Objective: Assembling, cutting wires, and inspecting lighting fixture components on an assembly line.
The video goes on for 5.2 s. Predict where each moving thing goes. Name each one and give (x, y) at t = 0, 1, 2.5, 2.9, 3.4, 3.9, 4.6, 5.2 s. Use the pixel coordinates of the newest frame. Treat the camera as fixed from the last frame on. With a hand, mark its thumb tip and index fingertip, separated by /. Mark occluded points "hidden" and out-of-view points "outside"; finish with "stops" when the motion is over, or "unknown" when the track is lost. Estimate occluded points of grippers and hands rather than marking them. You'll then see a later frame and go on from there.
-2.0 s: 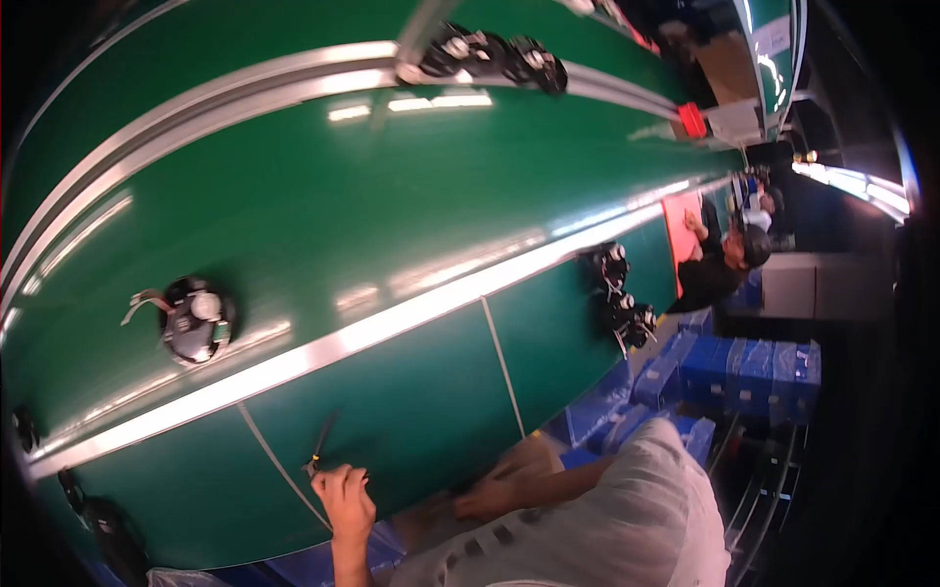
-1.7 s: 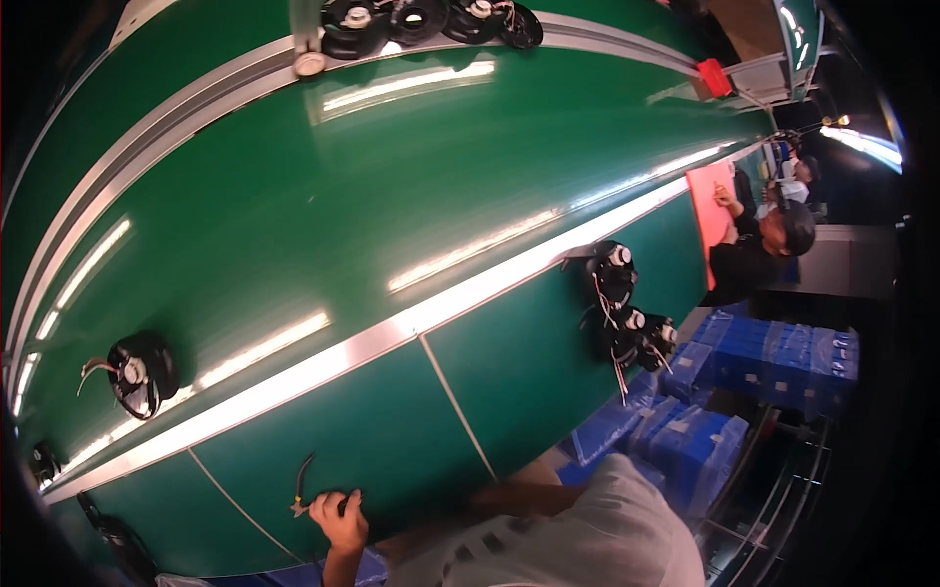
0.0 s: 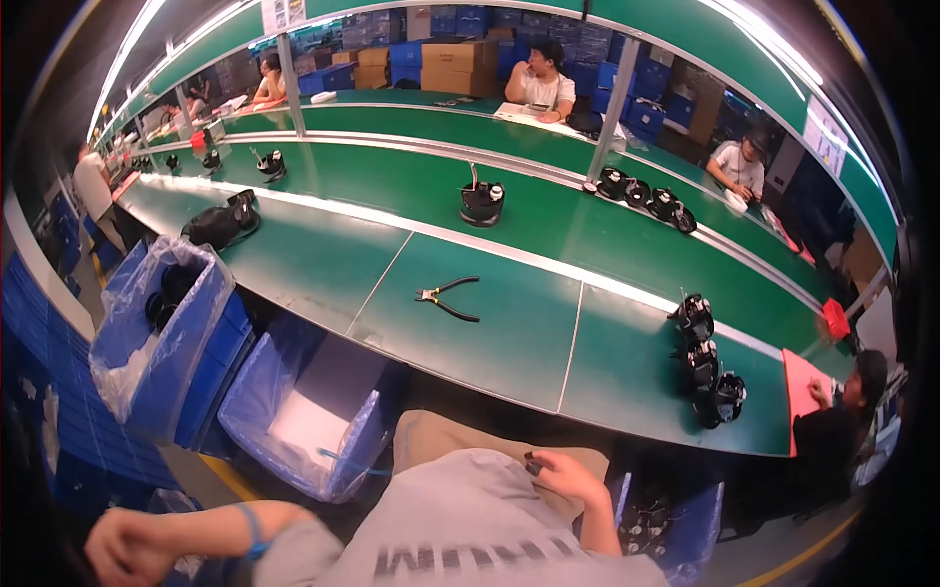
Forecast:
black and yellow cutting pliers: (444, 298) (444, 298) (444, 298) (470, 310) (526, 307) (576, 291) (599, 313) (597, 310)
round black fixture with wires: (480, 203) (480, 203) (480, 203) (480, 203) (480, 203) (544, 239) (555, 338) (565, 322)
right hand: (538, 470)/(529, 460) (560, 354)/(549, 340) (564, 318)/(554, 302) (540, 332)/(547, 297) (529, 334)/(548, 306) (569, 311)/(589, 300) (617, 336)/(619, 311) (620, 328)/(619, 316)

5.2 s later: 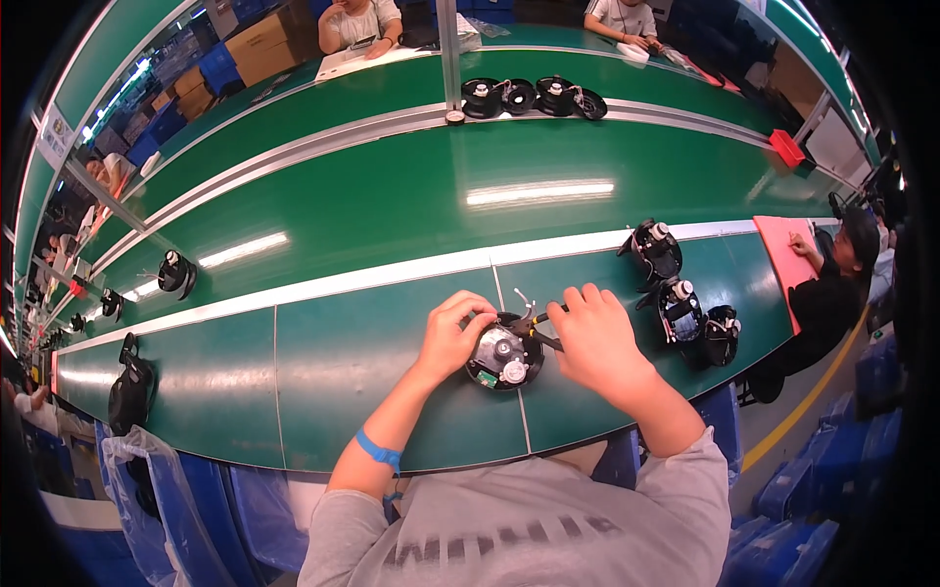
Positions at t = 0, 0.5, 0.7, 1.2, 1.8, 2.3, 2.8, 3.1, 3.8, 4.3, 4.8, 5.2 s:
black and yellow cutting pliers: (538, 330) (537, 329) (541, 332) (717, 331) (705, 360) (694, 351) (706, 350) (717, 328) (682, 274) (672, 268) (762, 330) (737, 384)
round black fixture with wires: (504, 354) (508, 354) (534, 348) stops
left hand: (493, 315)/(493, 312) (496, 311)/(496, 308) (477, 303)/(478, 301) (430, 312)/(433, 286) (675, 330)/(663, 319) (667, 317)/(662, 315) (645, 306)/(640, 302) (580, 355)/(570, 337) (629, 261)/(622, 267) (631, 256)/(621, 268) (584, 351)/(582, 323) (718, 337)/(709, 329)
right hand: (575, 339)/(569, 325) (567, 338)/(563, 323) (572, 345)/(567, 327) (723, 361)/(734, 332) (695, 390)/(713, 377) (682, 378)/(704, 366) (697, 377)/(713, 366) (704, 353)/(724, 335) (693, 290)/(697, 271) (680, 288)/(685, 266) (755, 358)/(773, 339) (726, 413)/(741, 400)

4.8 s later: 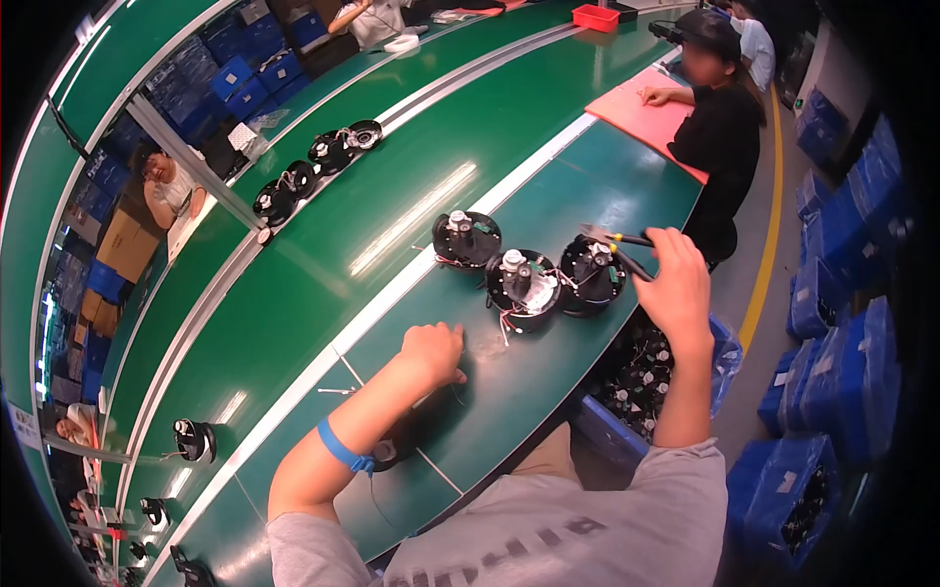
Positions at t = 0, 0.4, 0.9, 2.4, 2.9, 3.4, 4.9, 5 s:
black and yellow cutting pliers: (621, 247) (643, 310) (614, 311) (472, 392) stops
round black fixture with wires: (521, 285) (521, 285) (521, 285) (521, 285) (518, 305) (668, 398) hidden hidden
round black fixture with wires: (192, 439) (192, 439) (192, 439) (192, 439) (192, 439) (192, 439) (233, 470) (240, 482)
left hand: (465, 376)/(450, 351) (579, 285)/(563, 284) (577, 271)/(570, 267) (467, 426)/(451, 417) outside/(545, 562) (360, 486)/(363, 472) (227, 483)/(232, 471) (234, 495)/(245, 487)
right hand: (646, 271)/(653, 238) (659, 337)/(668, 312) (619, 338)/(635, 311) (508, 377)/(500, 352) (542, 295)/(534, 275) (688, 380)/(684, 366) (572, 371)/(573, 360) (590, 372)/(590, 361)

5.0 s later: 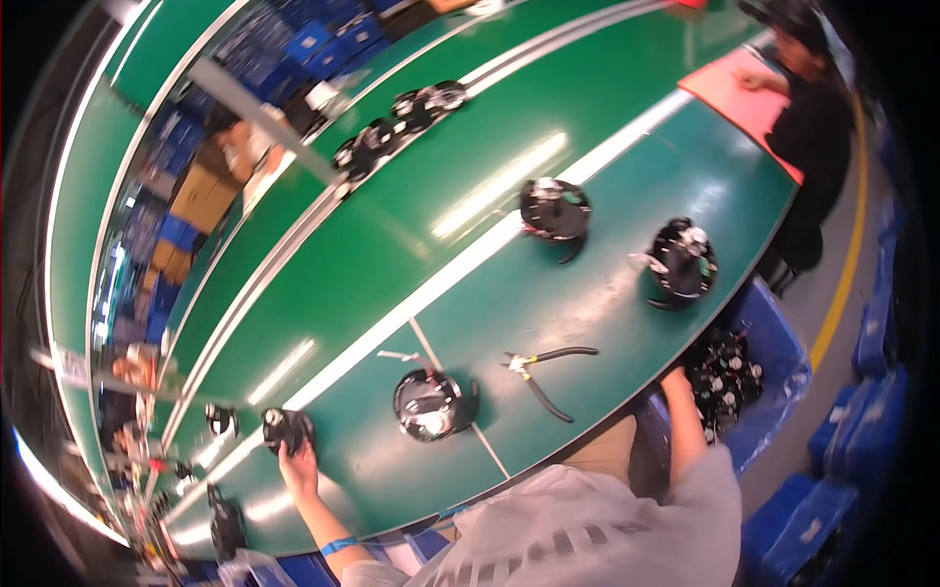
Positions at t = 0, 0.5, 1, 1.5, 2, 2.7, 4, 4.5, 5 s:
round black fixture with wires: (432, 404) (423, 405) (639, 445) hidden hidden hidden hidden hidden hidden
round black fixture with wires: (681, 260) (681, 260) (681, 260) (681, 260) (681, 260) (773, 329) hidden hidden hidden
left hand: (279, 442)/(293, 435) (284, 449)/(304, 443) (278, 450)/(274, 439) (271, 433)/(283, 426) (280, 444)/(293, 441) (275, 449)/(290, 446) (270, 456)/(281, 453) (295, 479)/(290, 473) (591, 487)/(591, 477)
right hand: (661, 366)/(663, 354) (458, 412)/(432, 389) (670, 430)/(655, 413) (665, 318)/(668, 308) (745, 314)/(752, 309) (791, 334)/(801, 322) (681, 312)/(687, 299) (661, 290)/(668, 275) (716, 356)/(717, 343)

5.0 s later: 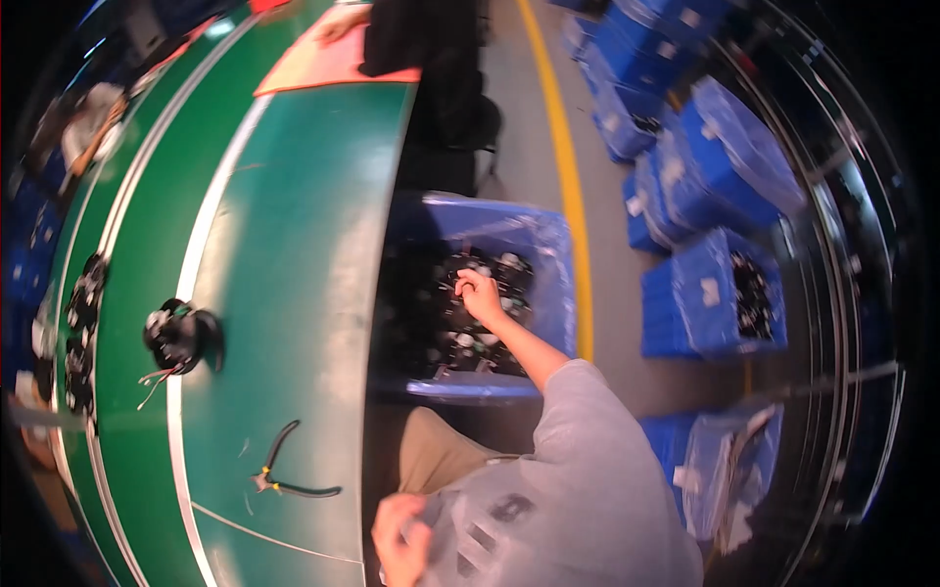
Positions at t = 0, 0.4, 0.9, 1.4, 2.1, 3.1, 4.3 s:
black printed divider sheet: (746, 462) (746, 462) (755, 451) (591, 318) (473, 316) (498, 277) hidden
left hand: (426, 521)/(423, 508) (342, 489)/(333, 472) (358, 491)/(353, 488) (375, 495)/(372, 487) (390, 505)/(394, 494) (448, 557)/(430, 532) outside
right hand: (467, 287)/(458, 275) (723, 413)/(734, 399) (736, 455)/(739, 451) (564, 350)/(554, 338) (544, 351)/(521, 355) (435, 276)/(429, 259) (196, 285)/(182, 281)

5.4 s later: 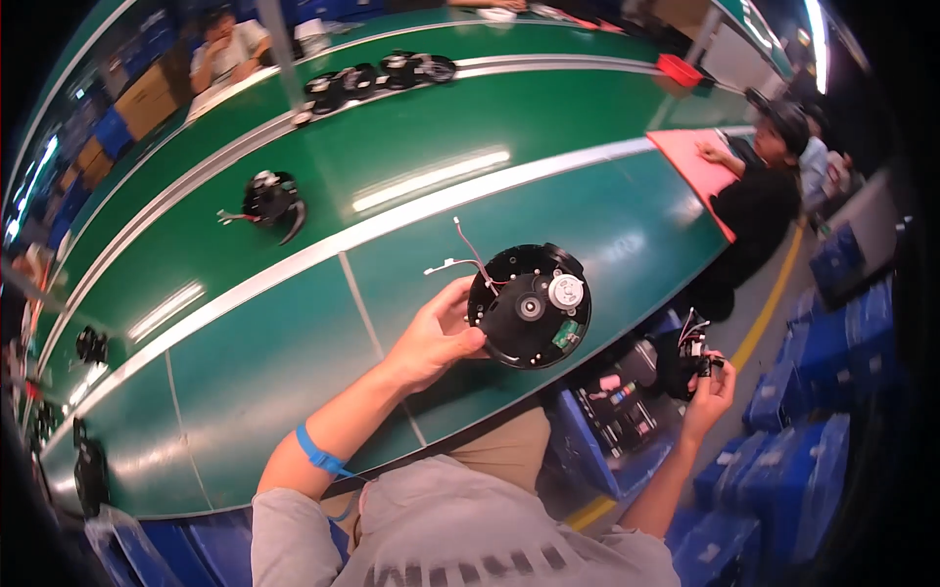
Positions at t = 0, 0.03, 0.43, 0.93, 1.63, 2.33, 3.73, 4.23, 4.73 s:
black and yellow cutting pliers: (480, 335) (480, 335) (480, 335) (480, 335) (480, 335) (484, 336) (495, 268) (304, 338) (317, 355)
round black fixture with wires: (687, 362) (691, 374) (628, 453) (611, 450) hidden hidden hidden hidden hidden
round black fixture with wires: (529, 307) (548, 311) (697, 381) (674, 405) hidden hidden hidden hidden hidden
round black fixture with wires: (272, 200) (272, 200) (272, 200) (272, 200) (272, 200) (272, 200) (313, 298) (268, 301) (268, 301)
left hand: (492, 334)/(499, 279) (507, 338)/(516, 283) (655, 398)/(663, 330) (651, 404)/(650, 378) (597, 423)/(602, 402) (446, 330)/(457, 323) (294, 317)/(306, 299) (235, 317)/(221, 313) (327, 374)/(288, 322)
right hand: (704, 369)/(713, 356) (707, 379)/(716, 369) (645, 452)/(653, 441) (624, 461)/(626, 450) (654, 421)/(665, 393) (480, 365)/(493, 353) (492, 278)/(504, 277) (320, 356)/(311, 336) (328, 378)/(320, 335)

